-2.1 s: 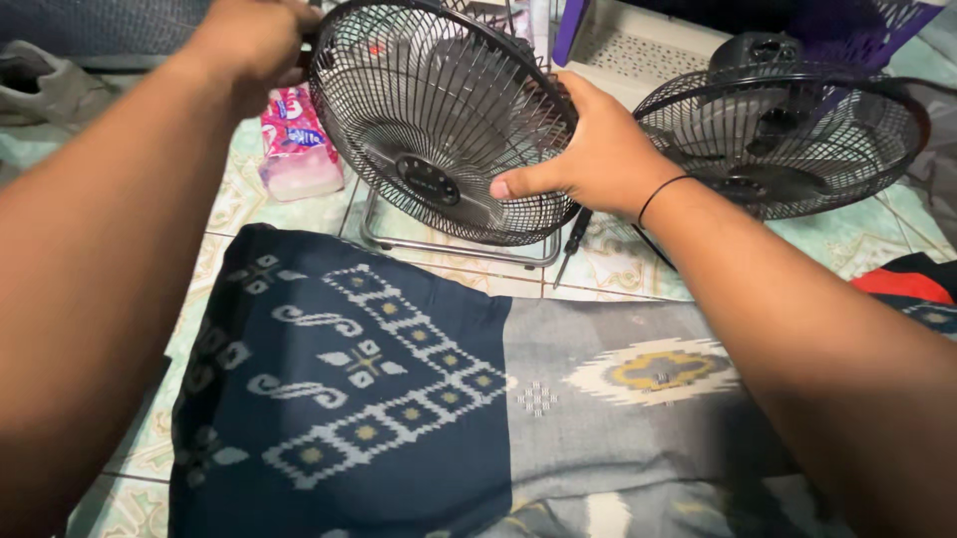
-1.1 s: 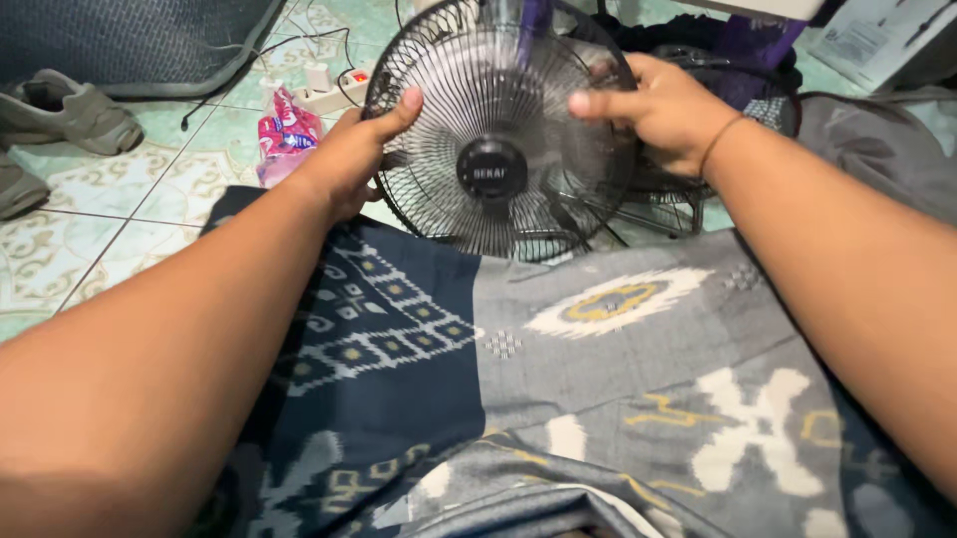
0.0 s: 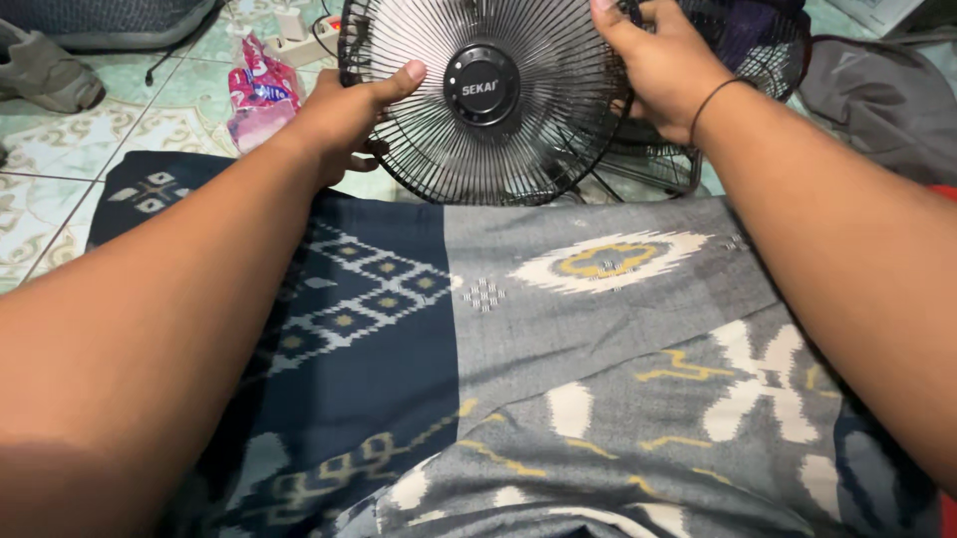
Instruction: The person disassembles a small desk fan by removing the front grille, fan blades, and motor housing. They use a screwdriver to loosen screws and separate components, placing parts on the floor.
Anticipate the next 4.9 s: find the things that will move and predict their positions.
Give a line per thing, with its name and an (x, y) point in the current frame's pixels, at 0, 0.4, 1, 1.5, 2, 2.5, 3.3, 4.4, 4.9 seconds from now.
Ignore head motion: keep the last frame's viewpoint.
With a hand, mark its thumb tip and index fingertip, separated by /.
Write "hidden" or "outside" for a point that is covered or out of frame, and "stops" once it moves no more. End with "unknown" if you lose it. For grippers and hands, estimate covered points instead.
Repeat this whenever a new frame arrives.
black desk fan with metal stand: (486, 78) (443, 85) (454, 101) (452, 90) (462, 96) (440, 23) (488, 69) (533, 75) (538, 63)
round black Sekai front grille: (480, 87) (429, 94) (442, 102) (441, 89) (452, 100) (437, 12) outside (524, 78) (519, 83)
left hand: (422, 72)/(354, 74) (363, 65)/(349, 76) (372, 82)/(327, 77) (375, 69)/(328, 69) (391, 69)/(335, 56) outside/(313, 9) outside (461, 33)/outside (451, 37)/(394, 1)
right hand: (599, 3)/(611, 22) (612, 127)/(597, 145) (586, 235)/(602, 230) (592, 193)/(600, 203) (575, 92)/(581, 78) outside outside/(703, 3) (656, 117)/(660, 107) (644, 128)/(660, 110)

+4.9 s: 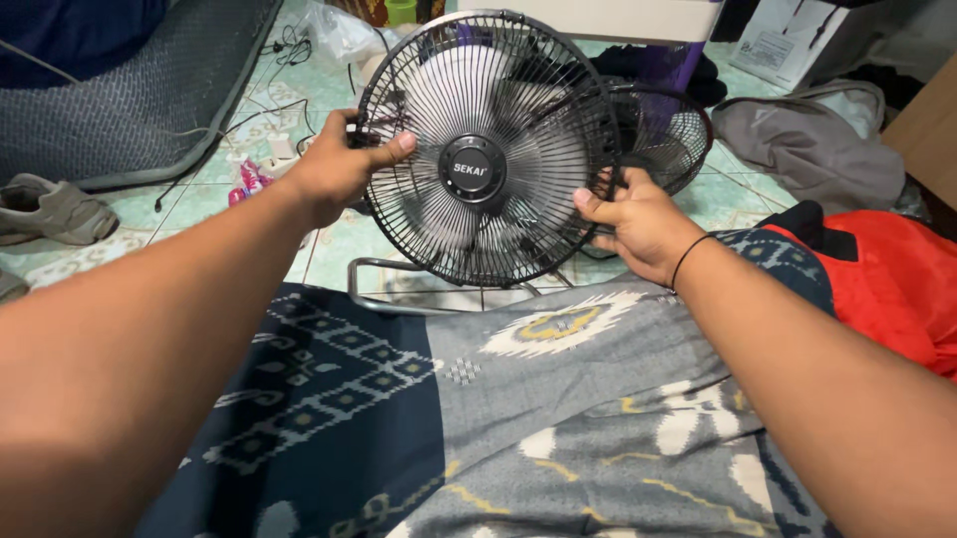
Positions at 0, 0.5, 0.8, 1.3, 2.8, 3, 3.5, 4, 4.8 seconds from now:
black desk fan with metal stand: (484, 152) (503, 158) (503, 155) (483, 163) (466, 218) (456, 208) (446, 218) (441, 203) (445, 199)
round black Sekai front grille: (471, 169) (492, 185) (489, 177) (466, 186) (435, 269) (419, 257) (416, 268) (401, 245) (407, 249)
left hand: (409, 142)/(363, 118) (435, 166)/(379, 124) (433, 188)/(392, 153) (415, 190)/(370, 154) (436, 247)/(402, 115) (418, 218)/(379, 102) (446, 273)/(460, 146) (422, 244)/(456, 112) (429, 247)/(464, 113)
right hand: (580, 193)/(595, 176) (569, 208)/(578, 183) (566, 200)/(588, 173) (536, 218)/(578, 182) (575, 225)/(582, 238) (590, 181)/(568, 209) (510, 256)/(520, 247) (476, 243)/(521, 215) (486, 248)/(532, 217)

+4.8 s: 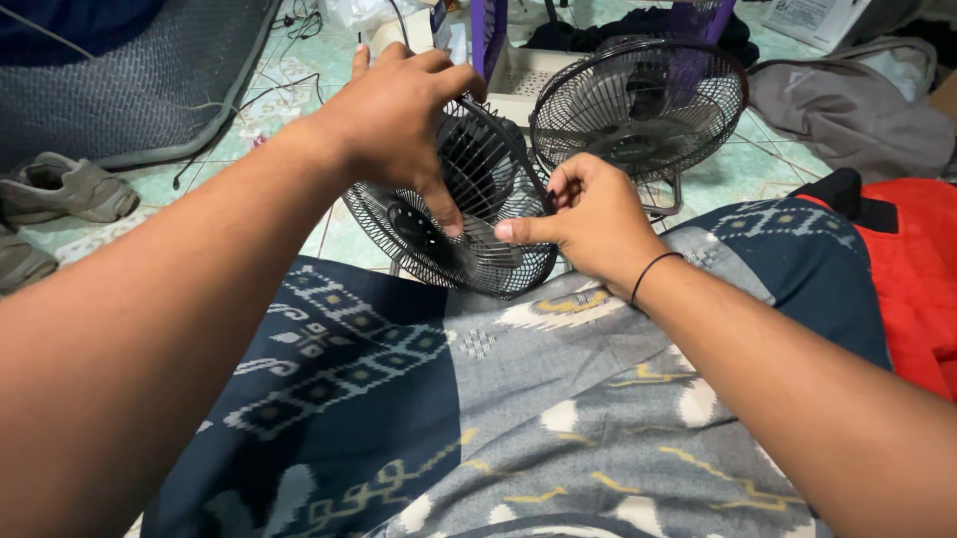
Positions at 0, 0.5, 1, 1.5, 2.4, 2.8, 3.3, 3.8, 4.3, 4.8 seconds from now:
black desk fan with metal stand: (461, 182) (473, 186) (468, 176) (477, 179) (460, 168) (431, 118) (458, 177) (441, 194) (439, 181) (424, 188)
round black Sekai front grille: (422, 235) (437, 238) (430, 227) (452, 240) (420, 216) (393, 177) (440, 240) (423, 253) (417, 241) (404, 243)
left hand: (445, 233)/(478, 90) (444, 231)/(476, 101) (452, 220)/(466, 73) (405, 237)/(355, 147) (397, 190)/(333, 116) (355, 156)/(349, 162) (393, 213)/(295, 106) (408, 221)/(397, 122) (378, 213)/(372, 119) (353, 206)/(350, 129)
right hand: (503, 233)/(551, 199) (519, 233)/(582, 227) (558, 209)/(563, 194) (593, 216)/(597, 177) (518, 222)/(523, 231) (483, 157)/(492, 73) (494, 219)/(468, 109) (519, 229)/(547, 180) (608, 199)/(593, 213) (525, 196)/(529, 177)

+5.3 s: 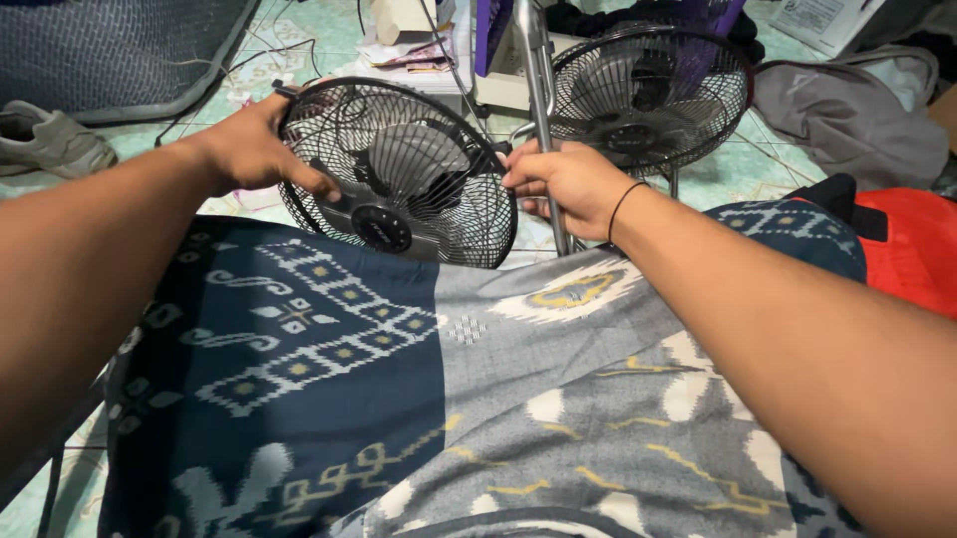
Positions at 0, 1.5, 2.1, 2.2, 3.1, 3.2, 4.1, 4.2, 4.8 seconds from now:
black desk fan with metal stand: (411, 172) (421, 183) (422, 180) (423, 173) (425, 175) (434, 179) (413, 117) (384, 95) (349, 156)
round black Sekai front grille: (381, 227) (365, 228) (361, 225) (366, 223) (381, 210) (390, 211) (354, 121) (336, 66) (350, 80)
left hand: (326, 197)/(318, 120) (410, 148)/(364, 119) (419, 140)/(373, 112) (420, 136)/(375, 115) (384, 176)/(323, 92) (381, 179)/(324, 91) (311, 90)/(278, 94) (283, 41)/(262, 46) (242, 70)/(254, 88)
right hand: (511, 175)/(511, 166) (491, 220)/(495, 189) (494, 212)/(500, 193) (498, 204)/(498, 182) (530, 213)/(520, 206) (533, 220)/(526, 214) (543, 102)/(537, 87) (539, 32)/(532, 40) (526, 116)/(521, 128)

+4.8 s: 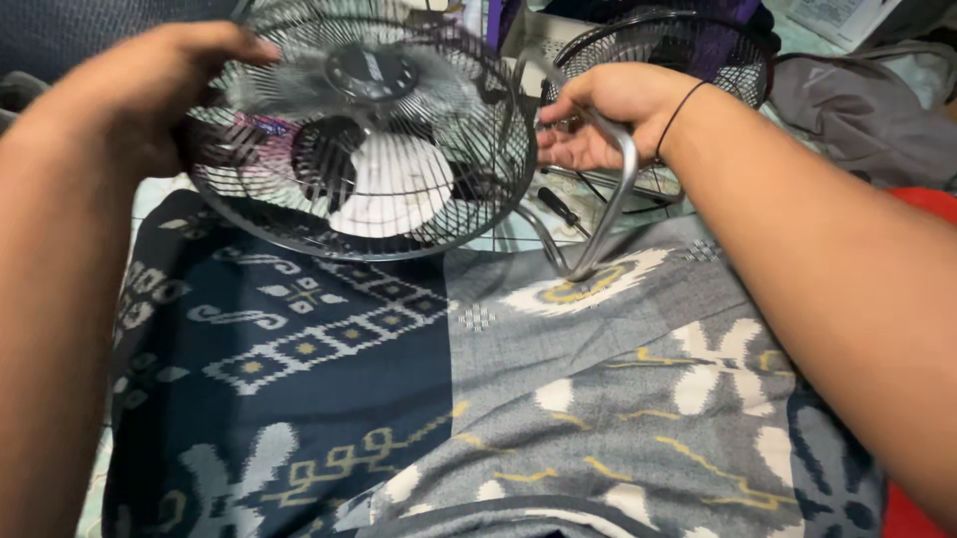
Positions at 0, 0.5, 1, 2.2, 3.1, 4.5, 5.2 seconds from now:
black desk fan with metal stand: (366, 149) (408, 182) (421, 186) (472, 208) (458, 213) (468, 223) (466, 216)
round black Sekai front grille: (371, 72) (408, 131) (421, 137) (463, 160) (466, 156) (486, 180) (489, 178)
left hand: (264, 58)/(273, 77) (336, 122)/(346, 141) (354, 134)/(360, 155) (484, 251)/(446, 117) (468, 297)/(477, 163) (390, 163)/(348, 206) (411, 177)/(338, 167)
right hand: (546, 114)/(540, 126) (578, 169)/(570, 158) (492, 269)/(479, 272) (531, 240)/(537, 272) (518, 295)/(541, 273) (535, 205)/(570, 215) (553, 165)/(552, 179)

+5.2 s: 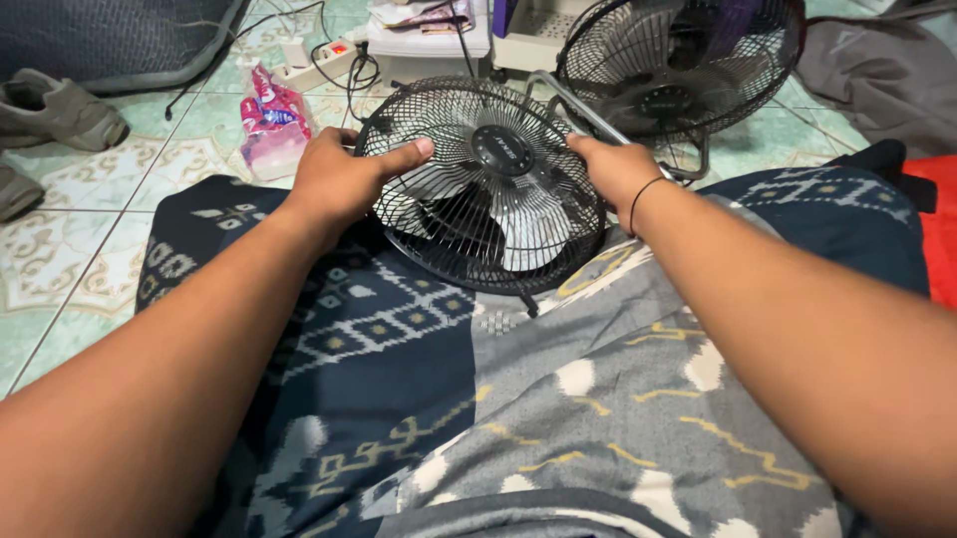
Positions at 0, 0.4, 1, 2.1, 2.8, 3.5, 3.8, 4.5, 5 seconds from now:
round black Sekai front grille: (502, 149) (506, 150) (503, 140) (469, 136) (483, 143) (475, 181) (507, 103) (457, 253) (517, 189)
left hand: (425, 149)/(349, 143) (427, 149)/(365, 143) (419, 127)/(359, 85) (393, 121)/(358, 115) (400, 119)/(347, 116) (251, 45)/(281, 98) outside/(150, 51) outside/(233, 45) (352, 164)/(367, 113)
right hand: (568, 136)/(566, 150) (592, 131)/(578, 147) (591, 134)/(565, 144) (594, 119)/(567, 126) (586, 124)/(563, 127) (685, 136)/(654, 122) (892, 104)/(792, 61) (653, 254)/(626, 220) (687, 171)/(680, 137)

